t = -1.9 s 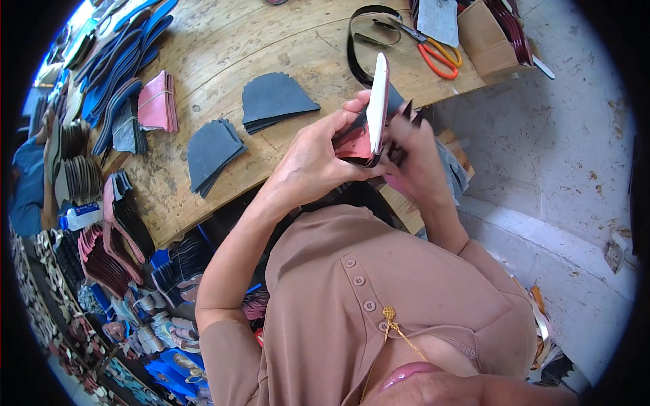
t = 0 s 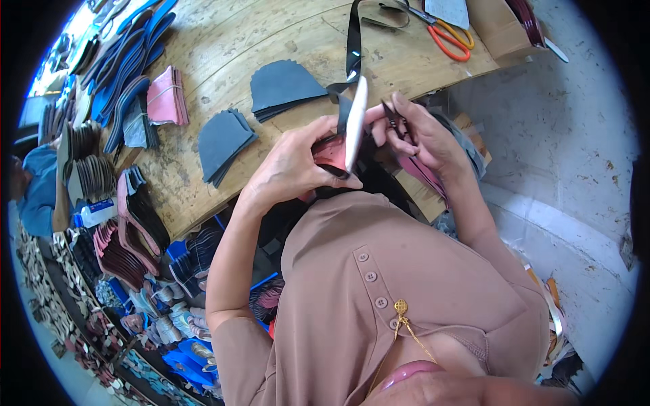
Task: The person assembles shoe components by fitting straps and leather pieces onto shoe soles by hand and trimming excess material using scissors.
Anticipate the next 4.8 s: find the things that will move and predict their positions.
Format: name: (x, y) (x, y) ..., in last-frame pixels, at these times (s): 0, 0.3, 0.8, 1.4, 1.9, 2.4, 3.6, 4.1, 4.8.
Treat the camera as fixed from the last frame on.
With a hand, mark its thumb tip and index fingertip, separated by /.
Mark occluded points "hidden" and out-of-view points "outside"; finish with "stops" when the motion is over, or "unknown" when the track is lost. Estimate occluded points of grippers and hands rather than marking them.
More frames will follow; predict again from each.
pink shoe sole with cream toe pad: (350, 134) (341, 127) (289, 128) (310, 145) (333, 146) (331, 147) (345, 151) (311, 93) (407, 124)
long black edging strip: (353, 51) (359, 46) (363, 59) (342, 69) (357, 47) (355, 50) (355, 54) (369, 42) (390, 43)
black thread snips: (397, 122) (391, 93) (413, 101) (376, 117) (383, 117) (399, 111) (478, 79) (429, 132) (467, 63)
left hand: (356, 187)/(344, 136) (355, 187)/(343, 145) (234, 158)/(326, 134) (248, 139)/(327, 157) (275, 128)/(350, 160) (280, 124)/(346, 154) (289, 124)/(371, 162) (367, 160)/(362, 121) (399, 174)/(391, 111)
right hand: (391, 97)/(373, 124) (365, 93)/(370, 103) (385, 98)/(379, 115) (349, 119)/(347, 121) (344, 113)/(353, 136) (366, 99)/(368, 115) (458, 71)/(457, 73) (412, 118)/(388, 144) (424, 62)/(411, 62)

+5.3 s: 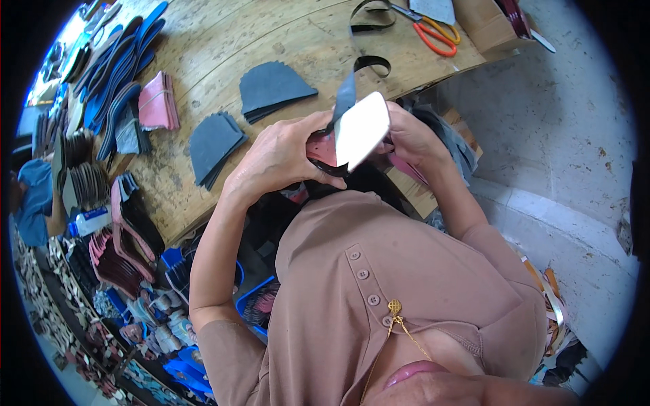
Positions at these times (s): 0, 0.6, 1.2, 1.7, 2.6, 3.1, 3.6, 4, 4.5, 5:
pink shoe sole with cream toe pad: (347, 140) (332, 142) (309, 184) (246, 167) (225, 127) (214, 145) (158, 180) (191, 165) (237, 126) (239, 139)
long black edging strip: (364, 63) (359, 59) (366, 49) stops
black thread snips: (428, 77) (404, 98) (368, 114) (316, 118) hidden hidden hidden (293, 90) (292, 64) (290, 110)
dark grey leather piece: (273, 86) (273, 86) (273, 86) (273, 86) (273, 86) (273, 86) (273, 86) (273, 86) (293, 78) (255, 89)
left hand: (342, 183)/(334, 119) (333, 176)/(318, 119) (318, 187)/(323, 176) (236, 127)/(258, 134) (224, 107)/(255, 88) (204, 108)/(243, 83) (169, 155)/(196, 130) (226, 149)/(241, 128) (258, 110)/(265, 102) (260, 109)/(267, 114)
right hand: (364, 102)/(354, 122) (387, 79)/(375, 76) (349, 106)/(347, 124) (300, 77)/(283, 85) (251, 88)/(261, 97) (258, 127)/(262, 138) (275, 113)/(276, 103) (292, 97)/(284, 86) (281, 75)/(285, 74) (286, 100)/(282, 90)

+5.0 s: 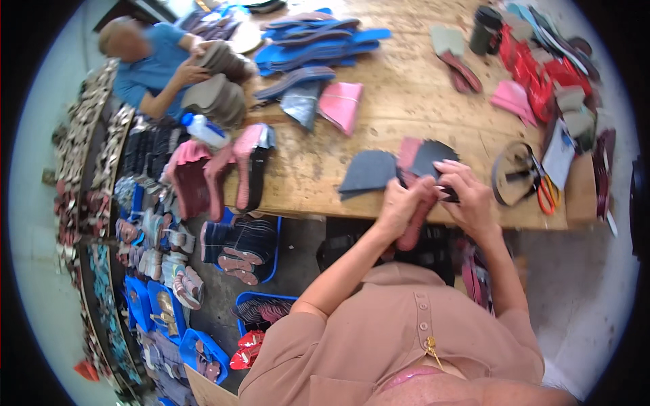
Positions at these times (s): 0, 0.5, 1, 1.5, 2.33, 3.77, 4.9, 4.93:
pink shoe sole with cream toe pad: (414, 188) (388, 201) (431, 224) (427, 223) (354, 171) (255, 157) stops
long black edging strip: (510, 179) (510, 179) (510, 179) (510, 179) (510, 179) (551, 250) (500, 216) (500, 222)
black thread snips: (447, 191) (470, 197) (465, 210) (461, 198) (542, 173) hidden (509, 190) (512, 189)
dark grey leather piece: (435, 160) (432, 186) (430, 179) (427, 193) (353, 149) hidden hidden hidden
red-pink shoe sole with cream toe pad: (456, 59) (456, 59) (456, 59) (456, 59) (456, 59) (456, 59) (452, 89) (457, 104)
left hand: (423, 174)/(420, 180) (383, 196)/(386, 191) (421, 231)/(421, 228) (422, 229)/(415, 206) (356, 210)/(326, 186) (513, 199)/(519, 184) (451, 71)/(451, 66) (455, 79)/(455, 76)
right hand: (447, 183)/(451, 175) (462, 182)/(453, 180) (455, 193)/(446, 201) (449, 190)/(439, 198) (542, 172)/(547, 161) unknown

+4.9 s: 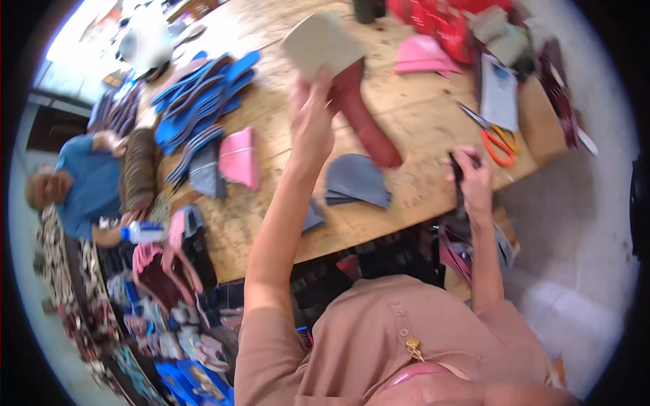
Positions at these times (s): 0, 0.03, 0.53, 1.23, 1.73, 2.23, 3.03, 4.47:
long black edging strip: (459, 193) (460, 200) (403, 195) (428, 167) (407, 200) (449, 158) (429, 166) (422, 168)
black thread snips: (456, 167) (459, 168) (430, 185) (459, 181) hidden hidden (463, 114) (460, 129)
red-pink shoe sole with cream toe pad: (345, 89) (357, 105) (384, 215) (416, 205) (434, 250) (426, 190) (422, 198) (423, 201)
left hand: (332, 71)/(333, 64) (338, 81)/(340, 74) (368, 184)/(372, 179) (399, 176)/(397, 159) (385, 261)/(421, 181) (447, 233)/(432, 195) (439, 247)/(430, 191) (437, 246)/(421, 193)
right hand: (461, 152)/(459, 149) (462, 151)/(460, 149) (413, 171)/(406, 167) (434, 164)/(437, 172) (410, 197)/(406, 203) (495, 67)/(494, 74) (457, 108)/(459, 103) (496, 51)/(500, 53)

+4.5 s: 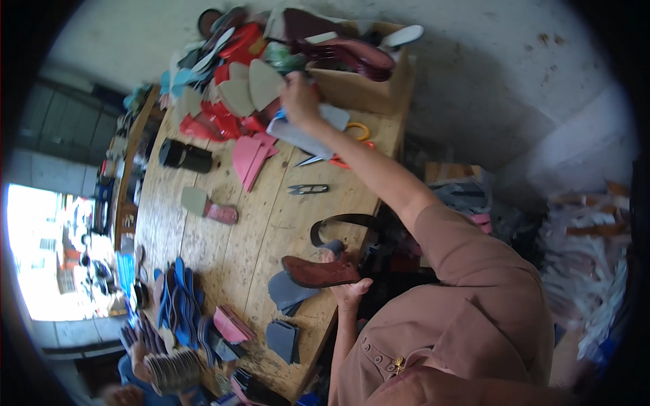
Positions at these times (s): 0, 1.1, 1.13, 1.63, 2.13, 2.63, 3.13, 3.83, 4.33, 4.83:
red-pink shoe sole with cream toe pad: (323, 273) (366, 239) (367, 243) (353, 261) (346, 256) (365, 302) (363, 307) (359, 304) stops
smartphone: hidden hidden hidden hidden hidden (292, 240) (302, 232) (300, 232) (300, 233) (311, 240)
left hand: (373, 281)/(340, 249) (401, 274)/(350, 238) (400, 274)/(349, 240) (389, 277)/(348, 241) (383, 276)/(343, 239) (384, 346)/(385, 312) (385, 347)/(384, 321) (380, 344)/(384, 309) (379, 339)/(384, 307) (369, 343)/(384, 310)
right hand: (279, 90)/(286, 83) (314, 60)/(311, 55) (315, 62)/(311, 57) (305, 51)/(313, 45) (289, 31)/(300, 22) (331, 235)/(318, 232) (307, 248)/(317, 209) (309, 246)/(316, 212) (310, 249)/(314, 211) (324, 237)/(317, 200)

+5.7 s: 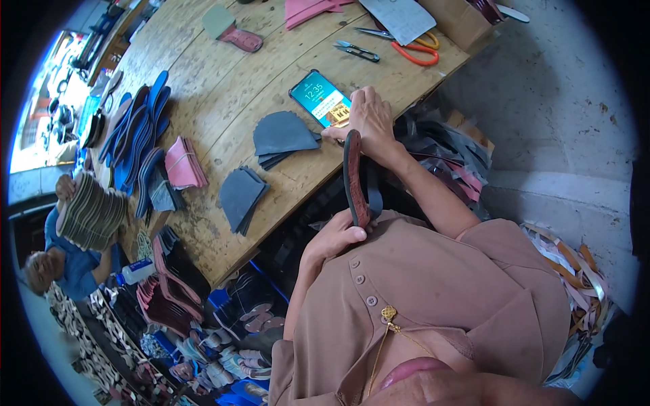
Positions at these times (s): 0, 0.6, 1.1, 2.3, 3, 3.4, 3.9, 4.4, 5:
long black edging strip: (373, 193) (361, 190) (329, 187) (373, 163) (376, 139) (357, 106) (354, 103) (349, 149) (347, 134)
red-pink shoe sole with cream toe pad: (355, 185) (315, 204) (226, 217) (383, 195) (379, 163) (363, 150) (370, 143) (338, 202) (365, 212)
smartphone: (323, 101) outside outside hidden hidden hidden hidden hidden hidden
left hand: (364, 232)/(374, 219) (300, 235)/(341, 214) (193, 268)/(278, 218) (358, 261)/(345, 191) (381, 227)/(369, 176) (397, 136)/(392, 125) (380, 191)/(363, 140) (357, 221)/(339, 189) (364, 216)/(363, 222)
right hand: (330, 133)/(357, 100) (474, 28)/(464, 28) outside (408, 159)/(386, 145) (410, 136)/(379, 138) (400, 104)/(366, 118) (392, 86)/(332, 117) (363, 138)/(353, 149) (364, 117)/(349, 144)

